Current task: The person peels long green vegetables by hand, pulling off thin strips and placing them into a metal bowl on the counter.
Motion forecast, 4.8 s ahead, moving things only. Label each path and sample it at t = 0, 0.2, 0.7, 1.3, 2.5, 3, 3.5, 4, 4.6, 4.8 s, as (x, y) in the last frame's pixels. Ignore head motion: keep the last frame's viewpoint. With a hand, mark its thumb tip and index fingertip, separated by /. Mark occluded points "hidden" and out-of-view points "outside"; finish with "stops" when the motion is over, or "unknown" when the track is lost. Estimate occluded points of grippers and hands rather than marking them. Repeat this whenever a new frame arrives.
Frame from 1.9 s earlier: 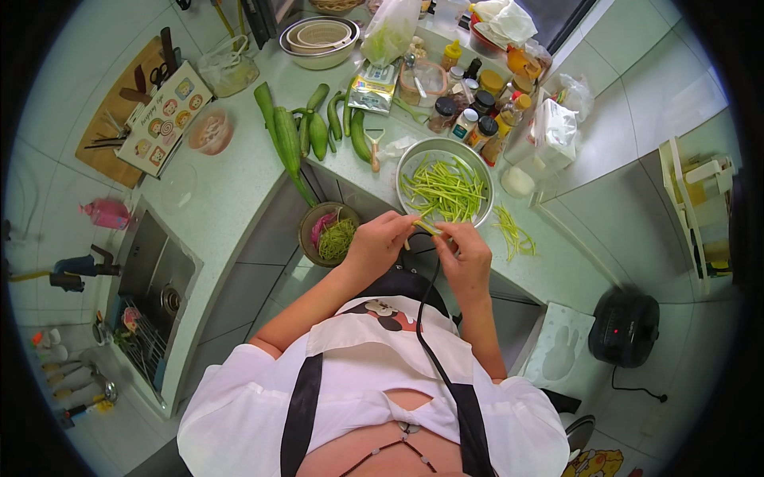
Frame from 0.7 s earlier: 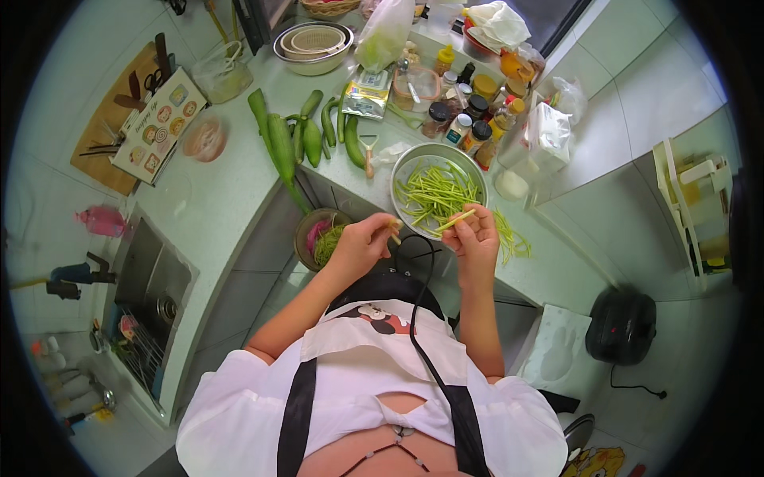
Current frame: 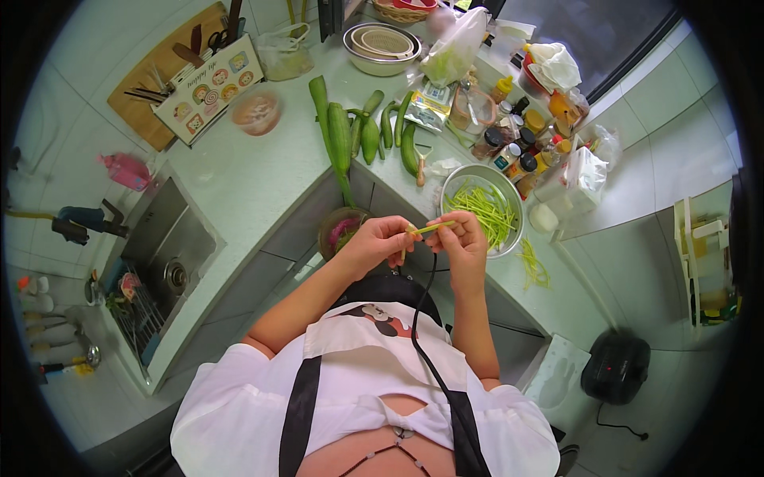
thin green vegetable stem: (433, 227) (415, 226) (407, 227) (401, 216) (398, 219) (401, 219) (403, 219) (406, 219) (413, 225) (416, 227)
left hand: (412, 236)/(417, 240) (401, 233)/(406, 238) (389, 231)/(393, 236) (388, 215)/(393, 215) (385, 209)/(393, 195) (394, 218)/(401, 215) (398, 218)/(405, 211) (398, 217)/(405, 209) (401, 218)/(407, 212) (410, 223)/(411, 218)
right hand: (443, 227)/(444, 218) (429, 223)/(429, 215) (423, 221)/(420, 220) (409, 231)/(410, 231) (410, 231)/(410, 234) (409, 231)/(412, 233) (411, 231)/(415, 230) (415, 229)/(419, 229) (418, 234)/(422, 233) (417, 240)/(424, 234)

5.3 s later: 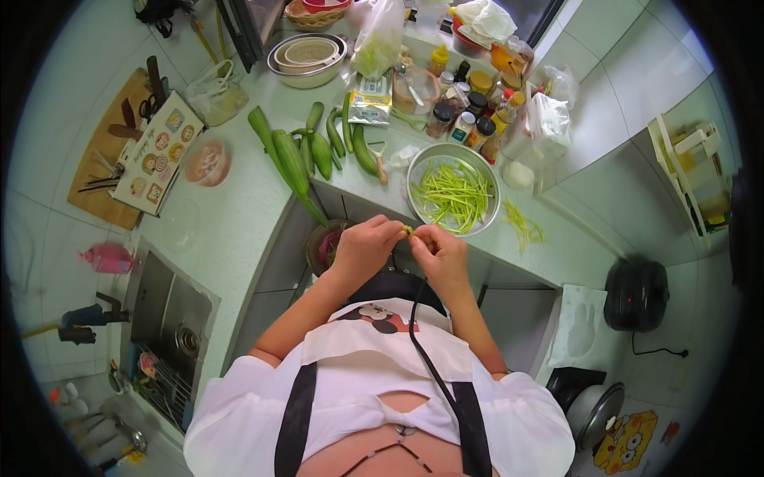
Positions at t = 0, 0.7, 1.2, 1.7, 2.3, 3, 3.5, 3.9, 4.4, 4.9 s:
thin green vegetable stem: (409, 231) (481, 219) hidden hidden hidden hidden hidden hidden hidden hidden
thin green vegetable stem: hidden hidden hidden hidden (526, 193) (441, 225) (399, 233) (409, 241) (394, 228) (392, 234)
left hand: (403, 236)/(398, 233) (342, 238)/(331, 241) (396, 228)/(388, 228) (440, 241)/(433, 241) (430, 251)/(425, 249) (430, 245)/(440, 242) (393, 259)/(389, 249) (380, 236)/(377, 217) (373, 231)/(371, 226) (379, 235)/(380, 217)
right hand: (413, 240)/(416, 236) (482, 218)/(481, 212) (505, 243)/(503, 240) (504, 233)/(502, 223) (542, 199)/(541, 189) (470, 225)/(460, 208) (406, 236)/(404, 230) (409, 236)/(410, 235) (411, 239)/(414, 236) (411, 245)/(414, 240)

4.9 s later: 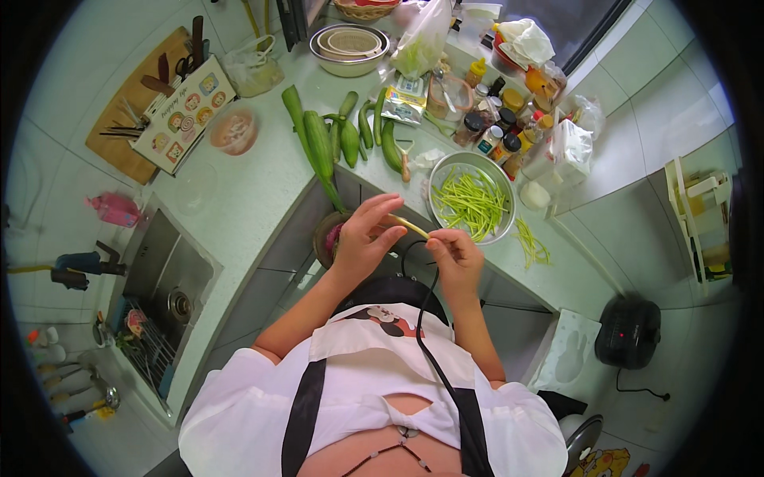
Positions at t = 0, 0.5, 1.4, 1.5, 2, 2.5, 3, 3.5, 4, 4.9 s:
thin green vegetable stem: (412, 227) (398, 230) (400, 227) (400, 226) (429, 202) (438, 219) (426, 223) (425, 228) (415, 235) (399, 229)
left hand: (400, 226)/(403, 208) (389, 228)/(396, 214) (388, 224)/(391, 220) (389, 224)/(391, 220) (386, 235)/(385, 228) (355, 231)/(352, 225) (404, 234)/(408, 237) (405, 238)/(406, 234) (401, 249)/(405, 243) (395, 230)/(400, 211)
right hand: (428, 241)/(431, 236) (409, 247)/(415, 241) (408, 238)/(414, 231) (409, 236)/(414, 231) (432, 217)/(435, 213) (440, 219)/(435, 216) (423, 227)/(420, 219) (445, 225)/(447, 218) (429, 227)/(431, 223) (410, 242)/(412, 241)

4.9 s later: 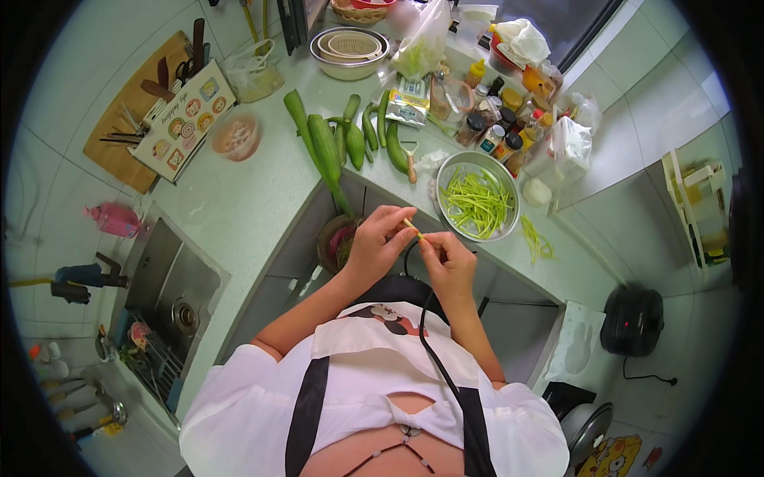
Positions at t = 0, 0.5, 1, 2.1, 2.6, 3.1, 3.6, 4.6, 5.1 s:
thin green vegetable stem: (414, 229) (408, 237) (415, 244) (491, 239) (491, 220) hidden hidden hidden hidden
thin green vegetable stem: hidden hidden hidden hidden hidden hidden (533, 248) (528, 234) (493, 226)
left hand: (410, 230)/(415, 211) (403, 233)/(408, 224) (409, 243)/(413, 236) (358, 224)/(355, 217) (413, 231)/(413, 225) (449, 228)/(449, 223) (474, 238)/(475, 233) (503, 243)/(506, 236) (477, 215)/(476, 209)
right hand: (424, 241)/(427, 240) (414, 248)/(419, 247) (424, 251)/(428, 250) (488, 246)/(487, 247) (486, 230)/(491, 222) (524, 260)/(529, 254) (531, 259)/(534, 255) (548, 230)/(542, 222) (506, 241)/(504, 238)

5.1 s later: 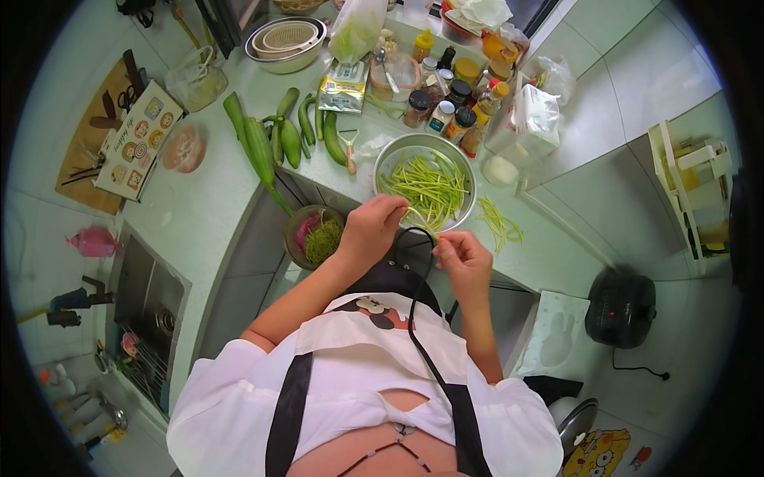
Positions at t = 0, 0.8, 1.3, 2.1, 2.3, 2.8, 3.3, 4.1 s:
thin green vegetable stem: (425, 223) (422, 220) (432, 229) (455, 230) (441, 233) (427, 224) (418, 222) (412, 225)
left hand: (404, 212)/(403, 205) (411, 217)/(407, 212) (414, 242)/(401, 238) (376, 230)/(377, 218) (413, 238)/(416, 224) (408, 226)/(408, 218) (401, 217)/(401, 212) (405, 232)/(406, 225)
right hand: (443, 239)/(440, 235) (429, 229)/(434, 226) (436, 230)/(441, 229) (445, 228)/(447, 224) (436, 237)/(440, 230) (441, 223)/(442, 216) (424, 232)/(425, 234) (419, 228)/(425, 227)

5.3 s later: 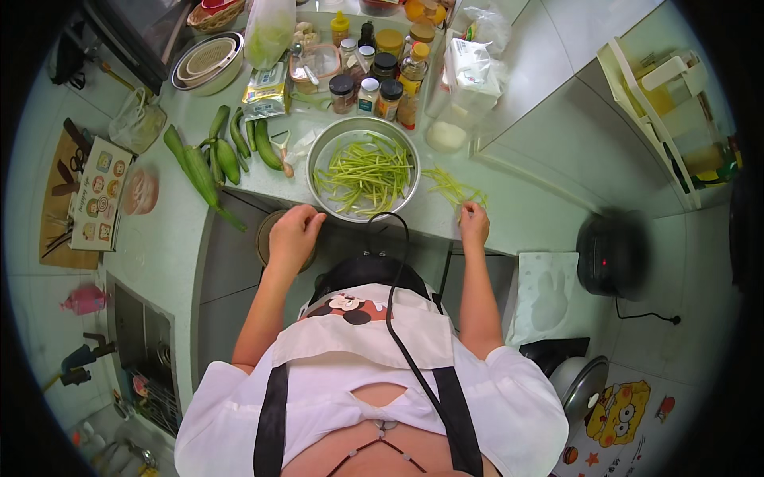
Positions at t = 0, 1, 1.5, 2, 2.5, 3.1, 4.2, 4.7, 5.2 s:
thin green vegetable stem: (462, 200) (426, 194) (369, 218) (336, 220) (338, 222) (343, 214) (366, 209) (355, 211) (356, 214)
left hand: (322, 216)/(313, 218) (356, 231)/(353, 218) (339, 226)/(339, 214) (325, 220)/(322, 206) (331, 215)/(326, 218) (334, 221)/(330, 222) (286, 229)/(282, 225) (342, 232)/(343, 219) (334, 227)/(334, 223)
right hand: (462, 208)/(465, 204) (445, 193)/(448, 187) (388, 226)/(393, 214) (351, 233)/(353, 225) (350, 233)/(353, 226) (357, 224)/(359, 217) (374, 202)/(374, 198) (362, 206)/(364, 201) (374, 203)/(377, 201)

